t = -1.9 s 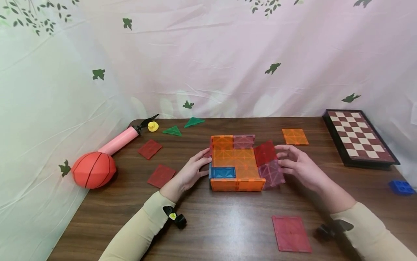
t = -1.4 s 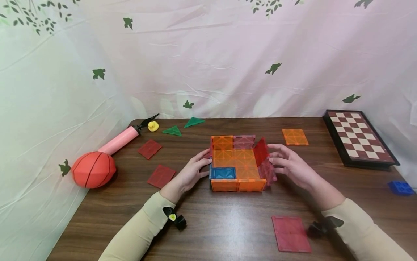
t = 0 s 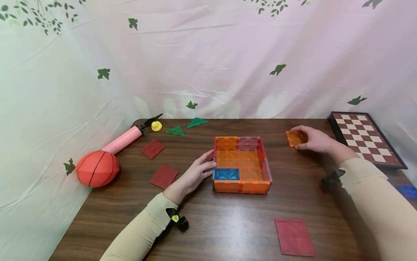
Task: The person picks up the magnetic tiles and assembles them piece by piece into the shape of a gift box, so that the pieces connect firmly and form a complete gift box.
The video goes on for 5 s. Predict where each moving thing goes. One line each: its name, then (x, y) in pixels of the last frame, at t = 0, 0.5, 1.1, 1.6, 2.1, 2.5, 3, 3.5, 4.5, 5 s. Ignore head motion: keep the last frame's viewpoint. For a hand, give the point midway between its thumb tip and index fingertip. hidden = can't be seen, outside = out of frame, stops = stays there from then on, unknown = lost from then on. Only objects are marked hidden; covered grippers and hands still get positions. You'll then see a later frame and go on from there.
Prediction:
orange square tile: (297, 138) (282, 127) (233, 138) (224, 146) stops
red square tile: (295, 238) (295, 238) (295, 238) (295, 238) (295, 238) (295, 238) (295, 238) (292, 236) (286, 201) (261, 150)
left hand: (218, 157) (218, 156) (218, 157) (218, 157) (218, 157) (218, 154) (220, 145) stops
right hand: (298, 139) (281, 128) (231, 141) (222, 149) (222, 149) (230, 146) (282, 205) (294, 238) (285, 203) (262, 153)

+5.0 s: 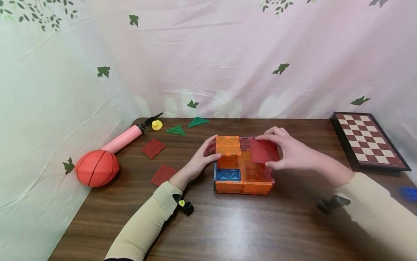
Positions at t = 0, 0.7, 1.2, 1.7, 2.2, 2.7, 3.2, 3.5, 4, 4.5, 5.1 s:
red square tile: (264, 151) (252, 146) stops
red square tile: (163, 175) (163, 175) (163, 175) (170, 174) (175, 175) (215, 172) (235, 168) stops
left hand: (222, 145) (222, 145) (213, 149) (173, 172) (176, 175) (218, 174) (237, 173) (237, 173) (236, 173) (225, 164) (164, 150)
right hand: (265, 153) (254, 147) (262, 139) (264, 142) stops

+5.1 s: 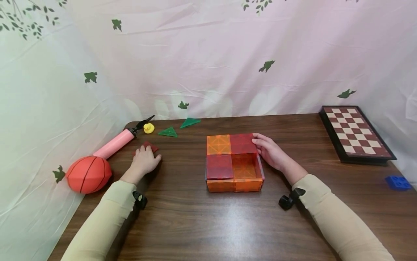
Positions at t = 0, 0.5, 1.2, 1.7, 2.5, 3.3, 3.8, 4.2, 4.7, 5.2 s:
orange square tile: (219, 144) (219, 144) (219, 144) (219, 144) (219, 144) (220, 144) (230, 136) (238, 139) (238, 139) (245, 141)
red square tile: (243, 144) (243, 144) (243, 144) (243, 144) (243, 144) (244, 143) (250, 146) (249, 158) (249, 157) (250, 161)
red square tile: (220, 167) (220, 167) (220, 167) (220, 167) (220, 167) (219, 166) (214, 151) (213, 145) (213, 146) (219, 143)
red square tile: (149, 149) (166, 155) (182, 145) (244, 160) (250, 167) (247, 166) (236, 165) (225, 166) stops
left hand: (156, 152) (169, 159) (187, 144) (251, 161) (257, 168) (213, 170) (207, 159) (202, 151) (211, 159) (216, 154)
right hand: (254, 139) (254, 139) (254, 140) (254, 139) (254, 139) (254, 139) (265, 145) (269, 153) (259, 144) (262, 150)

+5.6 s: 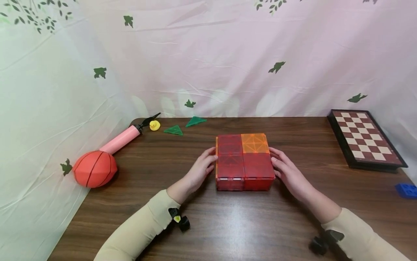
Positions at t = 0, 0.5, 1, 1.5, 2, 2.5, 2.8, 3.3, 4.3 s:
green triangle tile: (174, 130) (175, 130) (183, 138) (191, 151) (187, 151) (198, 142) (219, 141) (234, 149) (232, 150)
left hand: (219, 151) (183, 136) (186, 146) (191, 154) (187, 151) (196, 140) (215, 140) (233, 147) (208, 123)
right hand: (274, 152) (271, 143) (265, 139) stops

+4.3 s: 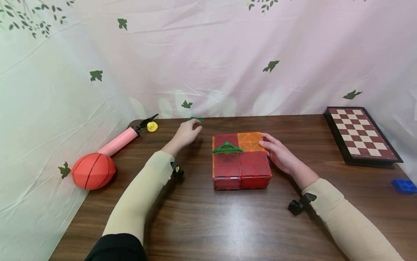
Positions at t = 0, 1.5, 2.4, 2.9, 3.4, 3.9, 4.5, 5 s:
teal-green triangle tile: (197, 120) (197, 133) (218, 128) (246, 142) (250, 144) stops
left hand: (204, 123) (198, 133) (217, 124) (248, 139) (252, 142) (255, 144) (255, 142) (211, 144)
right hand: (262, 138) (262, 138) (262, 138) (262, 138) (262, 138) (262, 138) (262, 138) (273, 149)

